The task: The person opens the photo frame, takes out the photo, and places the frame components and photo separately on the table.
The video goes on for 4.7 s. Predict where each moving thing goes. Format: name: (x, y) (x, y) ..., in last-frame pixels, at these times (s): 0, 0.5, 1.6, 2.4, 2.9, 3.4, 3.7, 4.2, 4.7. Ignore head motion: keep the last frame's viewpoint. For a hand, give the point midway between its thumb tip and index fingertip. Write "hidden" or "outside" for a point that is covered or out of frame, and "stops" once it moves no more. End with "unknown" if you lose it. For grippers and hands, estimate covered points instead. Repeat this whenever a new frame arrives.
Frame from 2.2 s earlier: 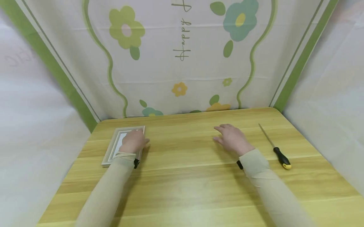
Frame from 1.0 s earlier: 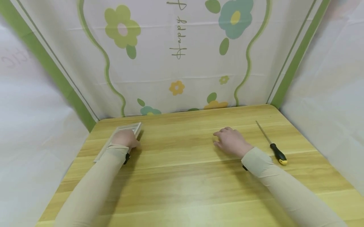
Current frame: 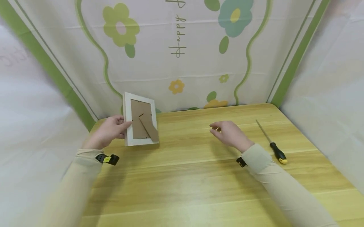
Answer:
white photo frame: (141, 120) (168, 125) (195, 142) stops
left hand: (130, 123) (156, 129) (183, 145) (179, 148) (182, 148) unknown
right hand: (211, 129) (208, 130) (225, 132) (232, 134) (246, 137) (269, 140) (278, 144) (276, 148) (276, 148)

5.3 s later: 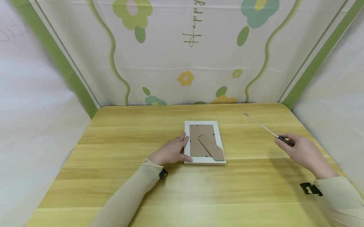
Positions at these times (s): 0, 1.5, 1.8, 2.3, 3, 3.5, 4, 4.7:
screwdriver with black and yellow handle: (277, 136) (222, 140) (219, 134) (210, 129) (193, 133) (213, 127) (228, 138) (228, 145)
right hand: (278, 140) (229, 145) (226, 137) (224, 133) (206, 132) (227, 134) (236, 144) (232, 149)

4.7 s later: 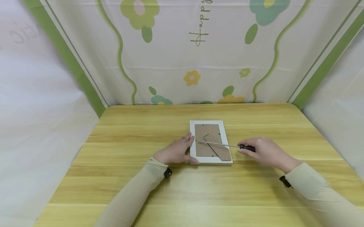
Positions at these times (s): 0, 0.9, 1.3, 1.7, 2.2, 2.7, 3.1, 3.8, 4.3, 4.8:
screwdriver with black and yellow handle: (236, 146) (230, 136) (221, 128) (212, 124) (202, 128) (213, 126) (230, 124) (236, 142) (235, 144) (231, 138)
right hand: (239, 150) (237, 142) (229, 132) (219, 125) (208, 119) (220, 126) (236, 128) (240, 145) (238, 146) (235, 142)

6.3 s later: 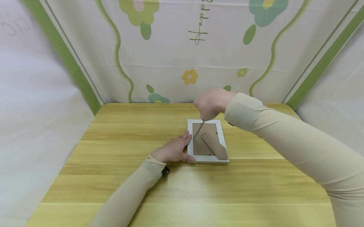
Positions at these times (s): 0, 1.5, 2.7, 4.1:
screwdriver with black and yellow handle: (203, 123) (233, 137) (218, 126) (201, 126)
right hand: (207, 113) (237, 139) (222, 128) (201, 116)

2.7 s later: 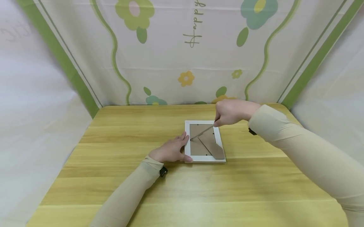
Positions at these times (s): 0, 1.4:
screwdriver with black and yellow handle: (213, 125) (196, 125)
right hand: (217, 128) (196, 117)

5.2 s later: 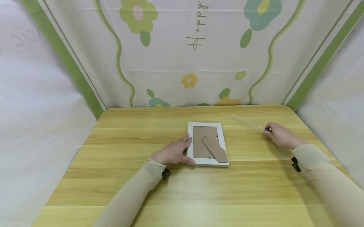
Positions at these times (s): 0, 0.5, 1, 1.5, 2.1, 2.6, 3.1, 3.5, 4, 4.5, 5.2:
white photo frame: (207, 143) (207, 143) (207, 143) (207, 143) (207, 143) (207, 143) (207, 144) (205, 143) (205, 135) (206, 146) (210, 150)
right hand: (267, 131) (265, 130) (265, 130) (262, 130) (242, 121) (224, 125) (221, 128) (221, 130) (227, 131) (231, 154) (237, 168)

